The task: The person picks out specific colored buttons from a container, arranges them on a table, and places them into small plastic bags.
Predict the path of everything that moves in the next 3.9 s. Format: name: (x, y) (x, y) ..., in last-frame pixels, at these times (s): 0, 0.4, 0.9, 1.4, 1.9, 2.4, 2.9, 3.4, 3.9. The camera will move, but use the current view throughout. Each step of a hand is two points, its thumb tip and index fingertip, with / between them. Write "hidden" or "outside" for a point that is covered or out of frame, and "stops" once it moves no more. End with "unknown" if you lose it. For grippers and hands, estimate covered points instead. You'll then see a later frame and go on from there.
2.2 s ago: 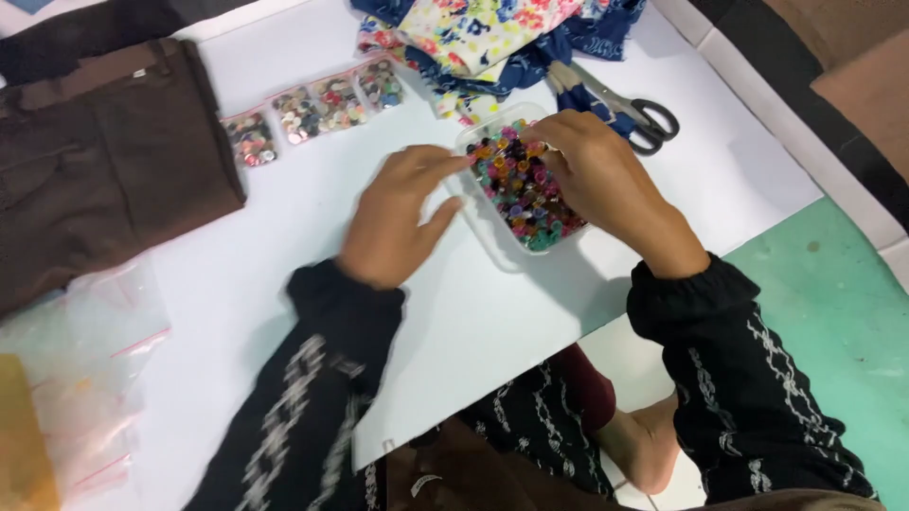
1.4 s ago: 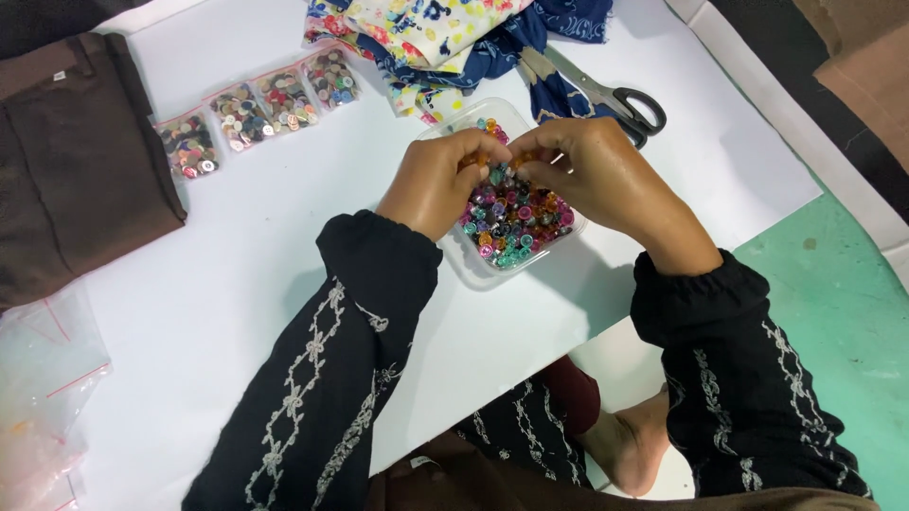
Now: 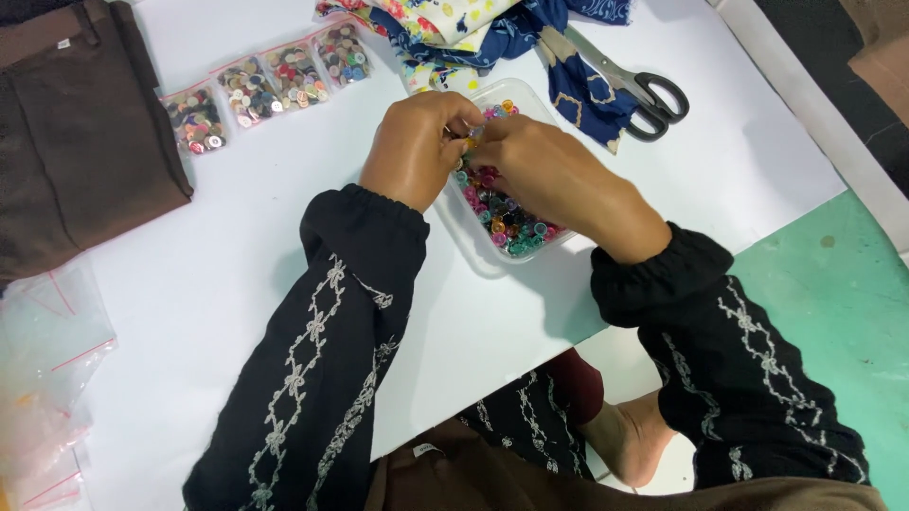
left hand: (457, 142)/(478, 126) (464, 140)/(486, 122) (475, 141)/(500, 116) (501, 173)/(498, 169) (482, 157)/(492, 137) (490, 175)/(501, 158) (438, 200)/(443, 179) (257, 272)/(255, 251) (227, 269)/(233, 237)
right hand: (492, 183)/(474, 173) (513, 153)/(493, 142) (524, 139)/(497, 119) (531, 165)/(519, 168) (515, 184)/(503, 178) (530, 200)/(517, 197) (489, 194)/(473, 183) (284, 277)/(267, 277) (346, 258)/(290, 248)

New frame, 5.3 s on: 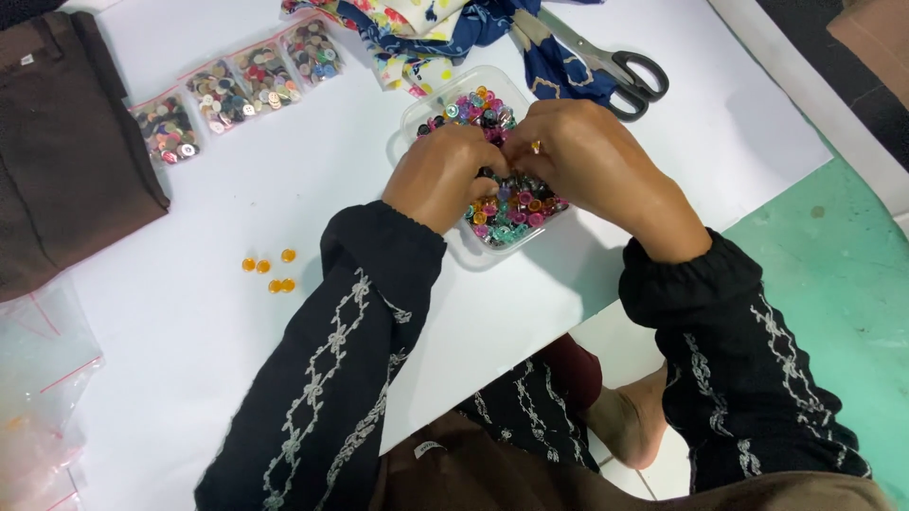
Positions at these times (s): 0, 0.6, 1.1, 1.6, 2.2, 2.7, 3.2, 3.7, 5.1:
bunch of orange buttons: (273, 271) (273, 271) (273, 271) (273, 271) (261, 274) (251, 278) (228, 292) (202, 290) (202, 290)
left hand: (497, 183)/(500, 172) (491, 168)/(503, 143) (488, 178)/(500, 138) (466, 186)/(476, 214) (302, 248)/(298, 241) (255, 311)/(198, 250) (258, 297)/(229, 250) (252, 299)/(220, 251) (250, 303)/(210, 249)
right hand: (520, 167)/(510, 158) (520, 173)/(511, 161) (511, 164)/(512, 156) (518, 171)/(508, 157) (369, 253)/(356, 242) (272, 285)/(242, 259) (255, 278)/(242, 267) (274, 249)/(248, 238) (250, 265)/(231, 267)

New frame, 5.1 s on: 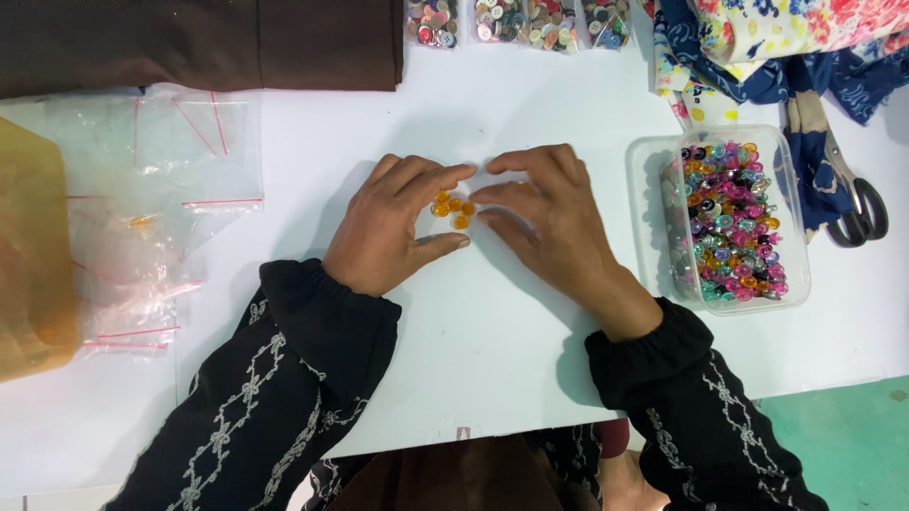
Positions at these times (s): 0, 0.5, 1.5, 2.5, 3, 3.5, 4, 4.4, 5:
bunch of orange buttons: (453, 209) (453, 209) (466, 193) (441, 208) (480, 185) (491, 185) stops
left hand: (457, 239)/(473, 172) (457, 239)/(471, 171) (461, 208)/(461, 159) (412, 160)/(415, 138) (416, 165)/(421, 140) (435, 189)/(443, 155) (464, 201)/(473, 162) (488, 197)/(496, 166) (480, 199)/(492, 172)
right hand: (486, 205)/(478, 200) (496, 190)/(492, 190) (473, 208)/(469, 207) (460, 210)/(434, 199) (454, 227)/(438, 215) (506, 210)/(496, 156) (518, 191)/(507, 170) (524, 179)/(516, 165) (525, 181)/(512, 166)

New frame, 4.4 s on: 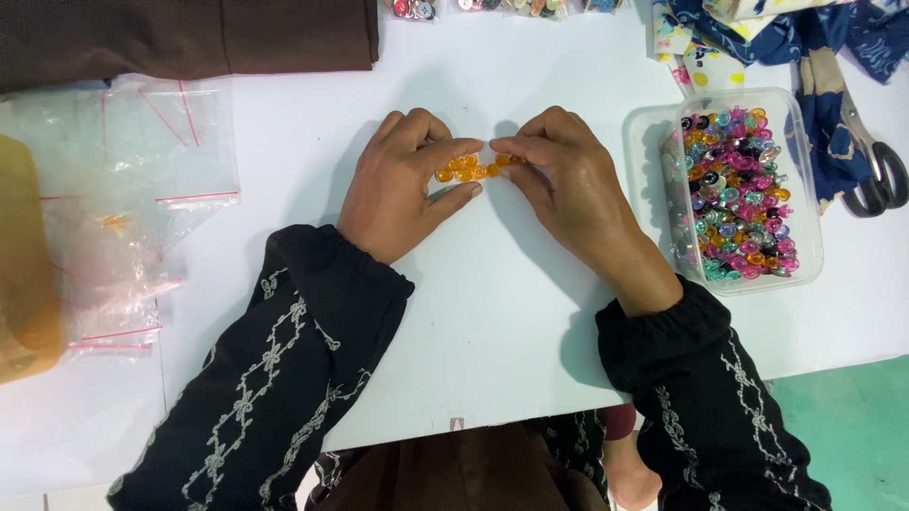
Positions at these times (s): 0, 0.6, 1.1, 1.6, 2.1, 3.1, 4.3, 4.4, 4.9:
left hand: (472, 183)/(478, 149) (463, 185)/(474, 156) (459, 183)/(472, 154) (455, 189)/(470, 137) (451, 190)/(463, 139) (436, 188)/(462, 139) (455, 167)/(470, 138) (452, 165)/(469, 133) (467, 176)/(469, 153)
right hand: (508, 162)/(499, 146) (509, 163)/(495, 148) (519, 155)/(504, 146) (494, 178)/(475, 156) (500, 176)/(483, 153) (483, 183)/(468, 166) (496, 174)/(475, 146) (501, 166)/(483, 141) (493, 172)/(481, 160)

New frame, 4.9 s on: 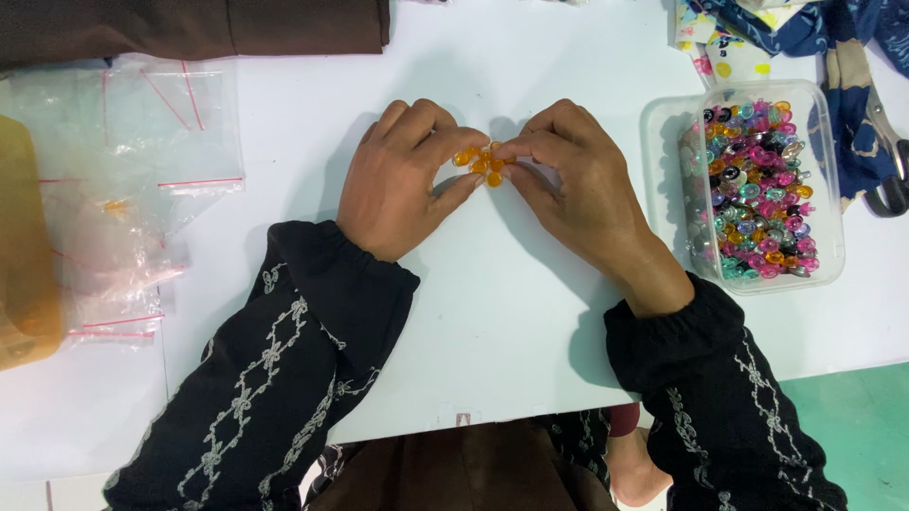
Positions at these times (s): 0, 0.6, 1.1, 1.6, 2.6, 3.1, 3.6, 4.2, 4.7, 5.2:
small clear zip bag: hidden hidden hidden hidden hidden (107, 261) (53, 275) (150, 288) (20, 323) (69, 317)
left hand: (479, 168)/(482, 144) (476, 167)/(486, 138) (474, 175)/(491, 156) (478, 180)/(469, 91) (209, 267)/(119, 210) (169, 285)/(138, 275) (100, 292)/outside (55, 298)/(49, 298) outside (51, 319)/(57, 320)
right hand: (506, 164)/(495, 151) (503, 164)/(498, 141) (520, 154)/(502, 143) (528, 125)/(510, 108) (398, 193)/(374, 166) (96, 242)/(60, 228) (51, 234)/(46, 239) (209, 239)/(195, 227) (49, 193)/(19, 182) (77, 349)/(29, 250)

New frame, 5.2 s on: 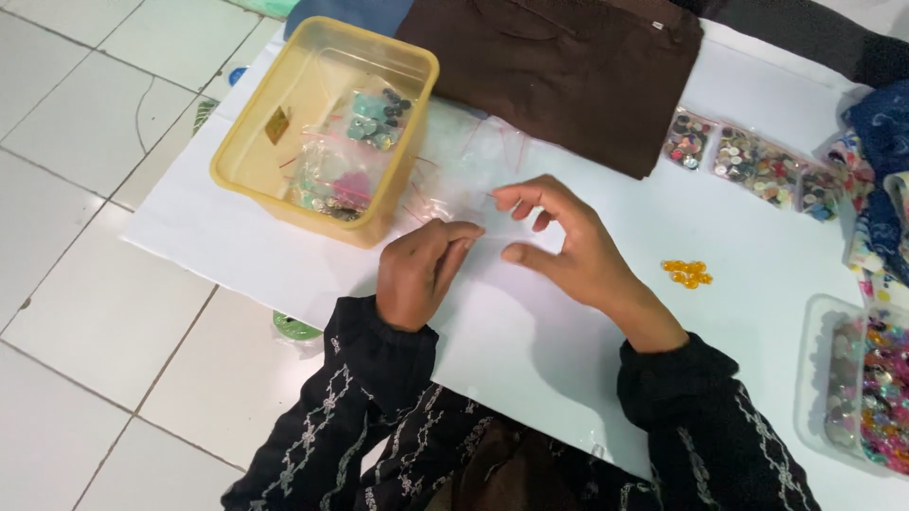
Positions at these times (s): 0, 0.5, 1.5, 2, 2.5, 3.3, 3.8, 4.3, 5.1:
small clear zip bag: (480, 236) (714, 239) (695, 267) (680, 270) (666, 275) (664, 270) (670, 237) (671, 234) (682, 253)
left hand: (471, 232)/(475, 234) (697, 228)/(691, 224) (689, 263)/(693, 263) (677, 273)/(671, 261) (663, 296)/(689, 251) (673, 291)/(699, 252) (677, 258)/(687, 217) (685, 258)/(684, 218) (695, 283)/(696, 242)
right hand: (495, 252)/(498, 196) (704, 262)/(709, 259) (705, 274)/(713, 260) (691, 281)/(699, 272) (689, 297)/(687, 293) (682, 288)/(680, 269) (757, 269)/(769, 234) (695, 292)/(683, 272) (749, 257)/(736, 242)

